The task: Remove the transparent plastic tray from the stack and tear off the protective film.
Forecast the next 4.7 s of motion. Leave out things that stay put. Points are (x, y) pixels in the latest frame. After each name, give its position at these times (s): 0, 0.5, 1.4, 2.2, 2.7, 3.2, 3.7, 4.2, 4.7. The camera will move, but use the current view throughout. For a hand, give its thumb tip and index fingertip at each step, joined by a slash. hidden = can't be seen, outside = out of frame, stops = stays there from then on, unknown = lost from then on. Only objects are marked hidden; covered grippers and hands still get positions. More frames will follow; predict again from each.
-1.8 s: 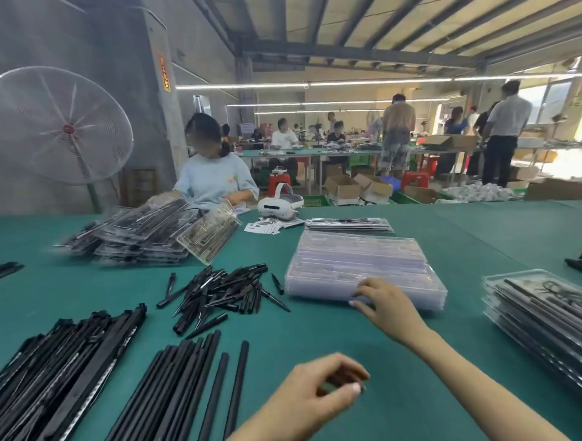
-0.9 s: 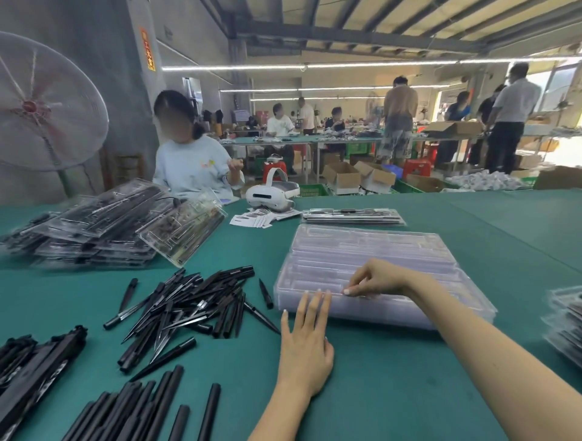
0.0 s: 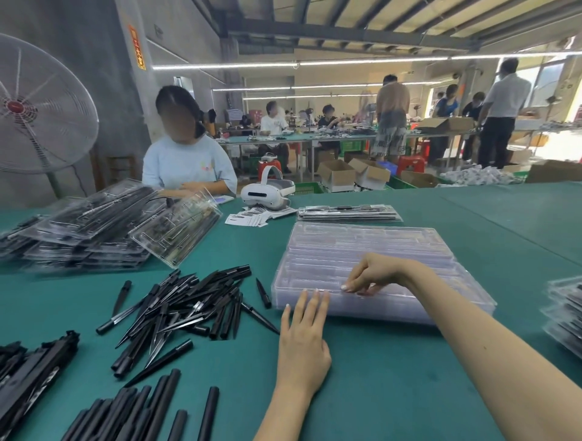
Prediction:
clear plastic tray: hidden hidden (370, 253) (380, 252) (384, 233) (476, 152) outside outside outside
clear plastic tray-shaped film: (376, 259) (376, 260) (370, 249) (380, 248) (384, 230) (472, 151) outside outside outside
left hand: (318, 365)/(327, 309) (325, 359)/(325, 302) (329, 375)/(325, 323) (355, 310)/(334, 265) (351, 311)/(333, 268) (386, 294)/(353, 276) outside outside outside
right hand: (343, 292)/(348, 295) (343, 283)/(340, 287) (356, 216)/(351, 217) (359, 219)/(360, 217) (373, 153)/(369, 155) (411, 210)/(404, 206) outside outside outside

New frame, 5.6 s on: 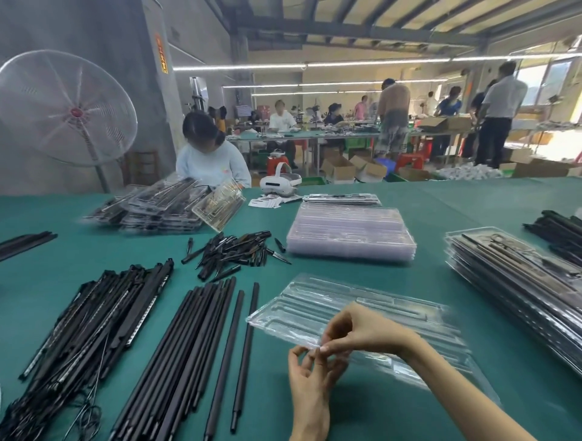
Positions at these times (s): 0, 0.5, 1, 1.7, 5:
clear plastic tray: (364, 327) (356, 329) (357, 323) (362, 329) (354, 343)
clear plastic tray-shaped film: (364, 326) (356, 328) (357, 321) (362, 328) (353, 341)
left hand: (321, 349)/(316, 347) (319, 358)/(322, 333) (319, 355)/(317, 330) (323, 356)/(323, 342) unknown
right hand: (317, 350)/(320, 350) (310, 348)/(314, 352) (315, 350)/(318, 352) (310, 340)/(314, 348) (271, 369)/(275, 375)

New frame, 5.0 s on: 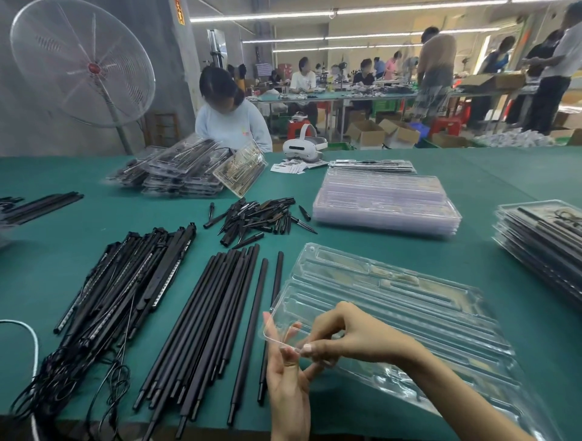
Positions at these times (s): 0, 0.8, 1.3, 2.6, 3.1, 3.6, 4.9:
clear plastic tray: (396, 326) (393, 330) (384, 326) (406, 286) (406, 264) (399, 267) (390, 284)
clear plastic tray-shaped film: (396, 324) (393, 328) (384, 325) (406, 284) (407, 263) (400, 266) (391, 281)
right hand: (302, 346)/(305, 351) (304, 326)/(296, 333) (347, 275)/(350, 268) (344, 287)/(361, 278) (347, 253)/(351, 257) (350, 256)/(352, 259) (350, 243)/(353, 246)

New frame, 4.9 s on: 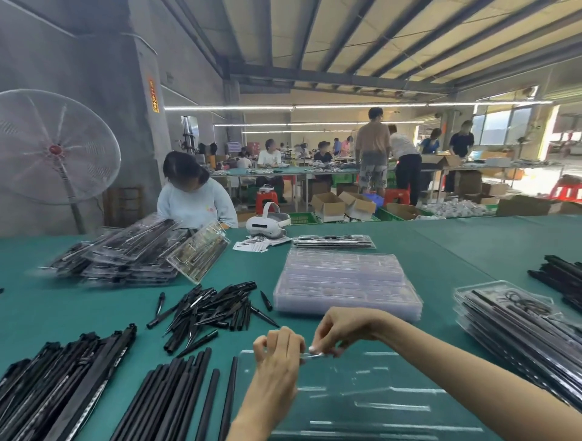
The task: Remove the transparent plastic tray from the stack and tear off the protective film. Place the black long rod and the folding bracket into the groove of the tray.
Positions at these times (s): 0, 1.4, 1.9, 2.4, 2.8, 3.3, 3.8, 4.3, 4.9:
clear plastic tray: (359, 405) (363, 428) (348, 401) (333, 373) (321, 351) (321, 351) (321, 351) (321, 351) (344, 427)
clear plastic tray-shaped film: (359, 400) (351, 369) (342, 328) (335, 292) (329, 267) (349, 293) (349, 284) (345, 272) (344, 276)
long black rod: (228, 400) (228, 400) (228, 400) (228, 400) (228, 400) (228, 400) (228, 400) (228, 400) (208, 430)
left hand: (281, 389)/(304, 358) (304, 382)/(295, 374) unknown
right hand: (310, 351)/(314, 355) (330, 304)/(329, 302) unknown

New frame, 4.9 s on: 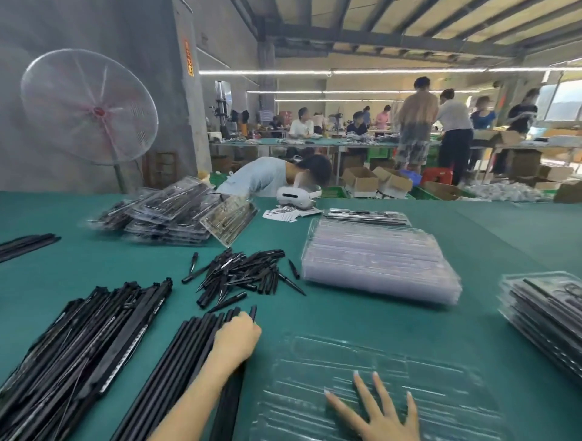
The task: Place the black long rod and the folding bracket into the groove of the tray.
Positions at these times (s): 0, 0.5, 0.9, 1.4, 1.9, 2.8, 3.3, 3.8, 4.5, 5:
clear plastic tray: (373, 400) (346, 378) stops
long black rod: (236, 382) (341, 382) (358, 391) (351, 388) (347, 391) (332, 365) (344, 370) stops
short black pointed stake: hidden hidden hidden hidden hidden hidden (367, 365) (387, 405) stops
left hand: (251, 321)/(243, 323) (267, 320)/(269, 330) (276, 359)/(275, 362) (288, 378)/(298, 360) (282, 366)/(296, 367) (245, 274)/(246, 266) (368, 345)/(365, 340) (396, 415)/(395, 413) (356, 364)/(357, 337) (147, 333)/(135, 322)
right hand: (323, 431)/(323, 371) (355, 343)/(335, 350) (420, 403)/(403, 396) (419, 388)/(411, 397) (407, 406)/(403, 401) (378, 375)/(383, 377) (415, 364)/(404, 361) (410, 379)/(402, 373) (405, 390)/(394, 387) (400, 396)/(389, 387)

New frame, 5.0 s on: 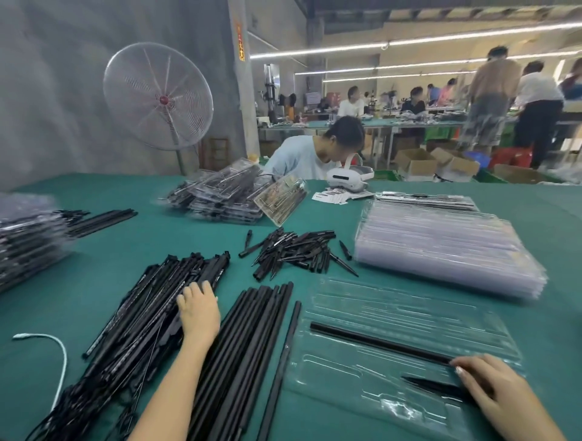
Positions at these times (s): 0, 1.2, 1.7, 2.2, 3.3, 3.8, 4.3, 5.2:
black folding bracket with cable: (195, 296) (264, 277) (309, 192) (448, 141) (440, 160) (398, 303) (420, 323) (408, 343)
left hand: (212, 297)/(202, 286) (233, 254)/(227, 262) (182, 331)/(194, 312) (183, 314)/(195, 297) (254, 368)/(279, 341) (329, 279)/(308, 239) (335, 287)/(340, 283) (315, 300)/(323, 316)
right hand: (464, 384)/(451, 374) (235, 299)/(228, 302) (292, 243)/(278, 249) (415, 178)/(403, 186) (456, 247)/(446, 249) (489, 358)/(471, 326) (496, 357)/(492, 352) (483, 376)/(498, 360)

